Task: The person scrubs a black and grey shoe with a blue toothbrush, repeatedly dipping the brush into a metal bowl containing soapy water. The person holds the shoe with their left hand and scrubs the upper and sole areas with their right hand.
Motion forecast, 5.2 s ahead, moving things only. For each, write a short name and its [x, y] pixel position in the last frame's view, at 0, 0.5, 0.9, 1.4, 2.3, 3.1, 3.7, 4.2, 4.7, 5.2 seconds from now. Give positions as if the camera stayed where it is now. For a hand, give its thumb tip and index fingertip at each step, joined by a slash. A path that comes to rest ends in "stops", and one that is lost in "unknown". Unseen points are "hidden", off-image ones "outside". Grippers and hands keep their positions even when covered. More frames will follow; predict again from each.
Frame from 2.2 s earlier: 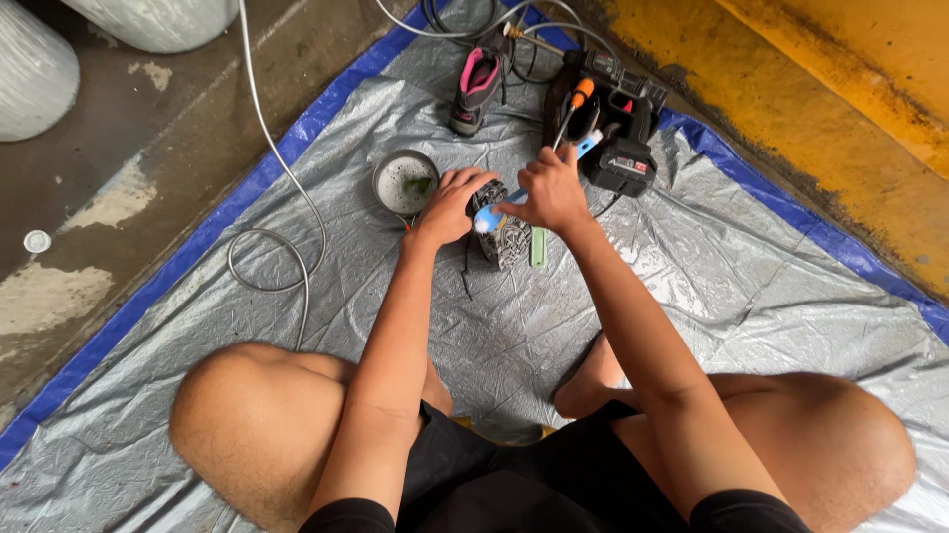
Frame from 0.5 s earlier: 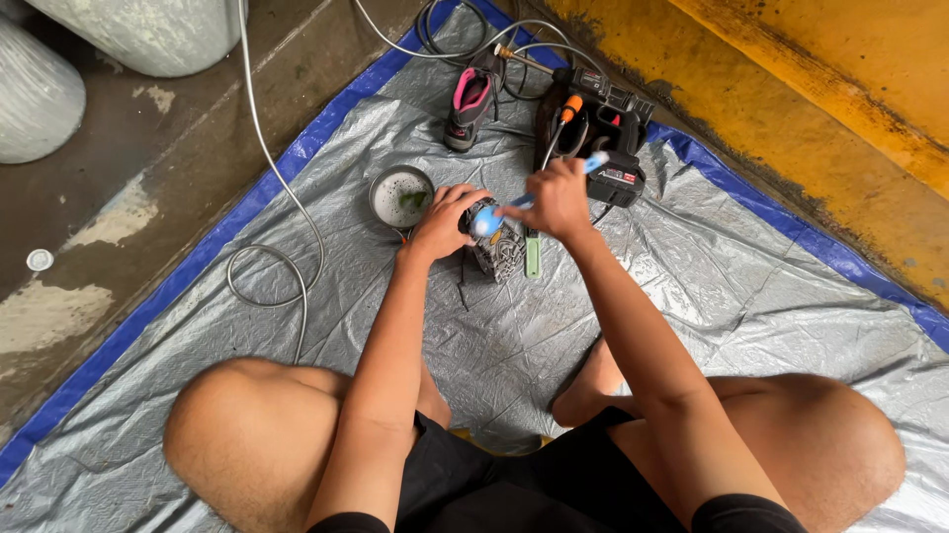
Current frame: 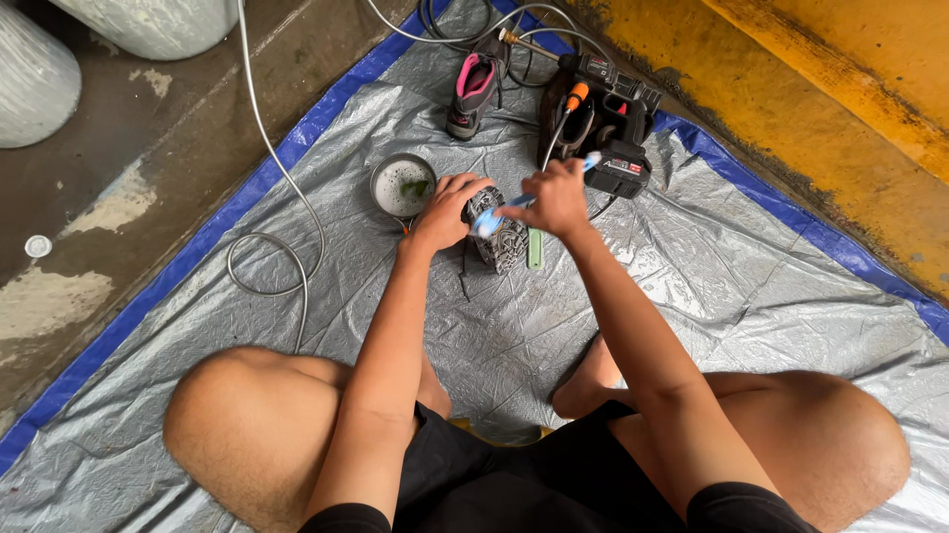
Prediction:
black and grey shoe with soapy sole: [495, 234] [494, 233] [497, 234] [477, 224] [482, 225] [484, 229] [486, 230] stops
blue brush with white bristles: [532, 195] [552, 185] [542, 188] [511, 214] [517, 217] [542, 199] [532, 198] [528, 211] stops
left hand: [471, 231]/[493, 182] [473, 234]/[488, 181] [474, 239]/[490, 187] [453, 233]/[475, 184] [477, 211]/[482, 178] [478, 215]/[478, 173] [489, 214]/[489, 174] [490, 215]/[488, 175] [500, 218]/[486, 194] [501, 216]/[493, 179]
right hand: [494, 217]/[528, 199] [509, 192]/[537, 187] [496, 206]/[525, 194] [500, 201]/[510, 224] [505, 206]/[518, 228] [498, 198]/[534, 199] [492, 197]/[526, 199] [501, 197]/[525, 218] [504, 189]/[531, 214] [502, 192]/[530, 212]

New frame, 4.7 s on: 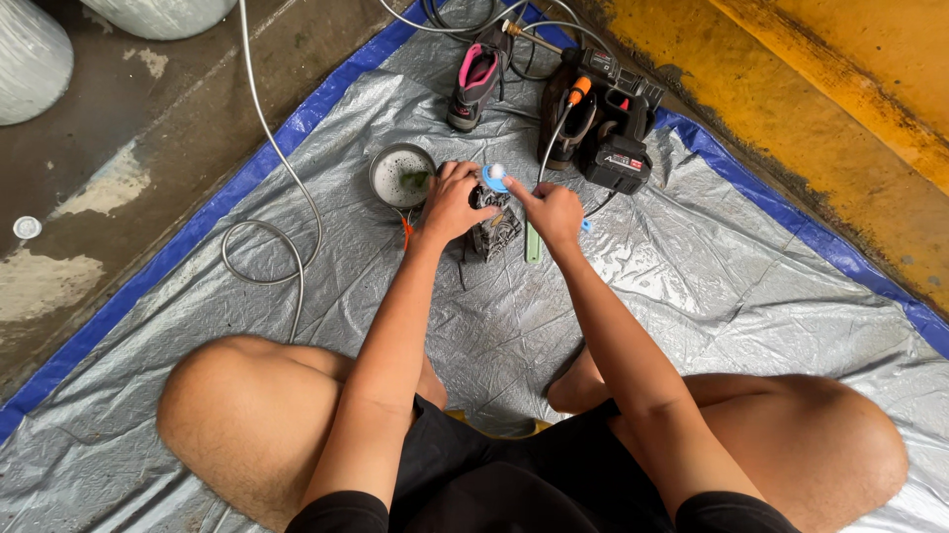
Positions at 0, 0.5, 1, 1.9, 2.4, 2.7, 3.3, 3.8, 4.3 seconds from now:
blue brush with white bristles: [532, 200] [531, 200] [532, 198] [505, 206] [519, 215] [527, 230] [534, 191] [529, 207] [517, 222]
left hand: [498, 211]/[484, 187] [499, 210]/[492, 172] [499, 211]/[490, 169] [500, 218]/[484, 167] [501, 218]/[491, 164] [494, 217]/[483, 162] [483, 204]/[482, 160] [474, 203]/[483, 161] [481, 196]/[483, 163]
right hand: [503, 182]/[529, 208] [501, 186]/[528, 206] [502, 185]/[530, 203] [488, 188]/[510, 224] [506, 199]/[521, 232] [512, 214]/[532, 249] [533, 200]/[533, 181] [538, 183]/[507, 190] [513, 212]/[512, 199]

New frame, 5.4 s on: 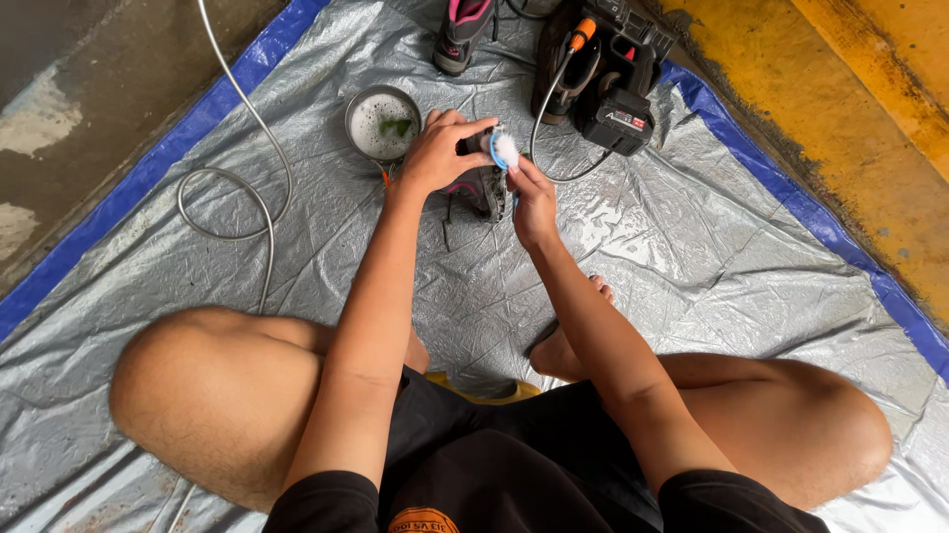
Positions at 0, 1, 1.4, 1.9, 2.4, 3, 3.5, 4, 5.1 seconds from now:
left hand: [494, 160]/[497, 120] [484, 159]/[482, 119] [483, 159]/[479, 118] [482, 164]/[479, 123] [477, 162]/[473, 120] [479, 161]/[475, 118] [476, 162]/[474, 120] [474, 168]/[474, 121] [472, 170]/[472, 118]

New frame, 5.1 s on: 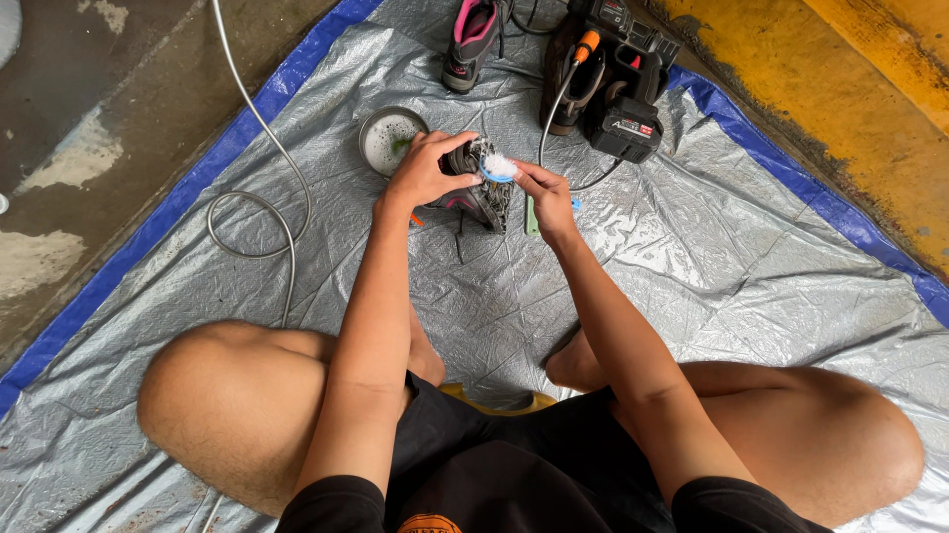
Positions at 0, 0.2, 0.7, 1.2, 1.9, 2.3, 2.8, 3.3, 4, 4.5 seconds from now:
blue brush with white bristles: [528, 184] [532, 181] [535, 173] [528, 177] [515, 176] [512, 173] [518, 174] [528, 179] [537, 181] [539, 182]
right hand: [510, 172]/[506, 160] [516, 168]/[511, 157] [517, 153]/[514, 143] [506, 159]/[503, 151] [510, 161]/[506, 158] [507, 160]/[501, 159] [512, 160]/[507, 159] [519, 165]/[514, 161] [511, 164]/[508, 159] [524, 153]/[518, 147]

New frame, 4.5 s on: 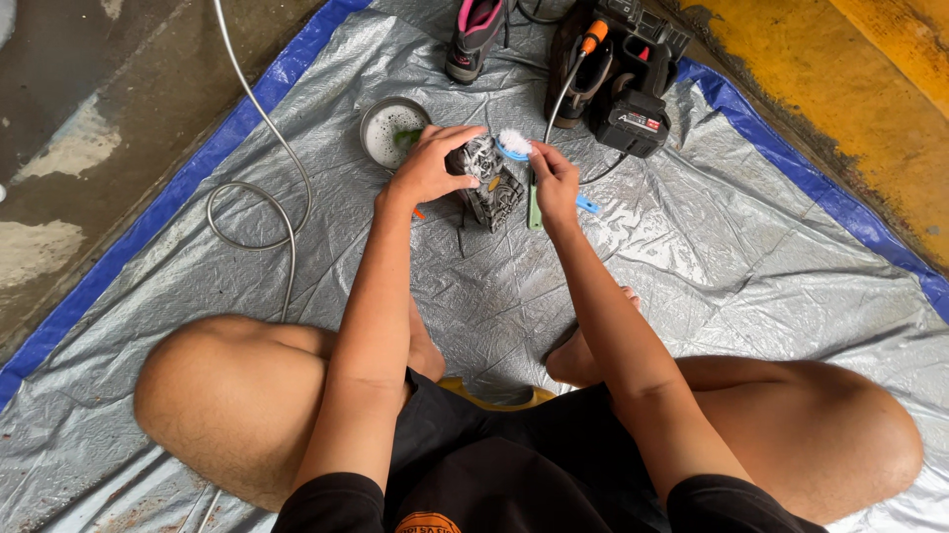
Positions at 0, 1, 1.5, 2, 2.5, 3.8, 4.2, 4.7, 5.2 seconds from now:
blue brush with white bristles: [544, 176] [527, 179] [521, 175] [534, 182] [540, 193] [518, 196] [521, 190] stops
left hand: [478, 185]/[488, 129] [481, 184]/[483, 124] [479, 183]/[480, 122] stops
right hand: [529, 147]/[523, 140] [520, 168]/[514, 169] [515, 164]/[509, 165] [513, 158]/[509, 160] [517, 174]/[515, 176] [490, 182]/[488, 182] [497, 172]/[493, 174] [507, 161]/[500, 162] [505, 165]/[500, 163]

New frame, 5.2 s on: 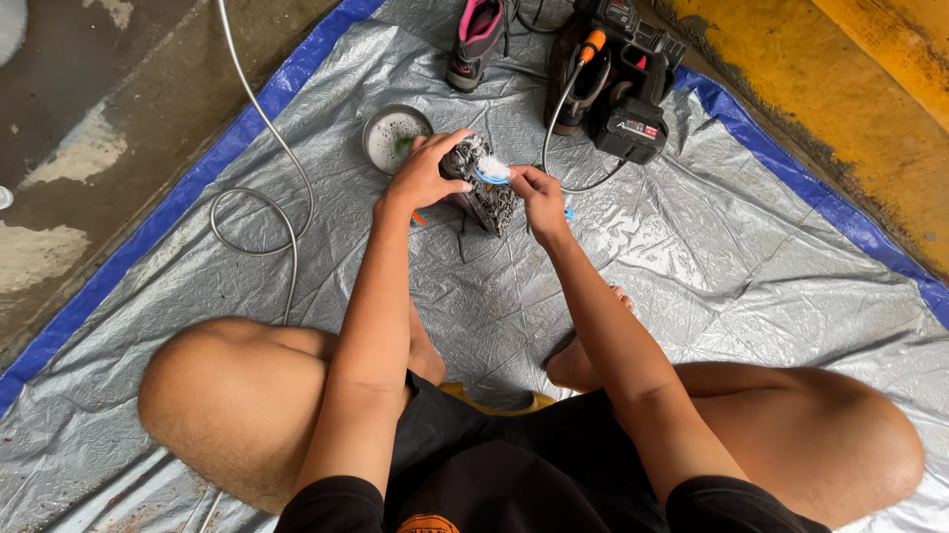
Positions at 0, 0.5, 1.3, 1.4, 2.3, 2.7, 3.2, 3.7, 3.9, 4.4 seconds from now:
blue brush with white bristles: [522, 191] [511, 183] [521, 193] [525, 200] [507, 221] [514, 206] [524, 207] [536, 187] [526, 194] [527, 191]
left hand: [470, 191]/[472, 128] [471, 190]/[475, 127] [469, 191]/[467, 130] [464, 192]/[462, 130] [452, 188]/[450, 125] [458, 195]/[452, 130] [458, 197]/[456, 133] [462, 196]/[468, 135] stops
right hand: [504, 170]/[499, 169] [500, 168]/[494, 169] [501, 170]/[495, 170] [504, 175]/[498, 175] [486, 197]/[481, 197] [494, 187]/[489, 186] [505, 191]/[501, 197] [511, 173]/[511, 174] [502, 183]/[502, 187] [500, 181]/[499, 183]

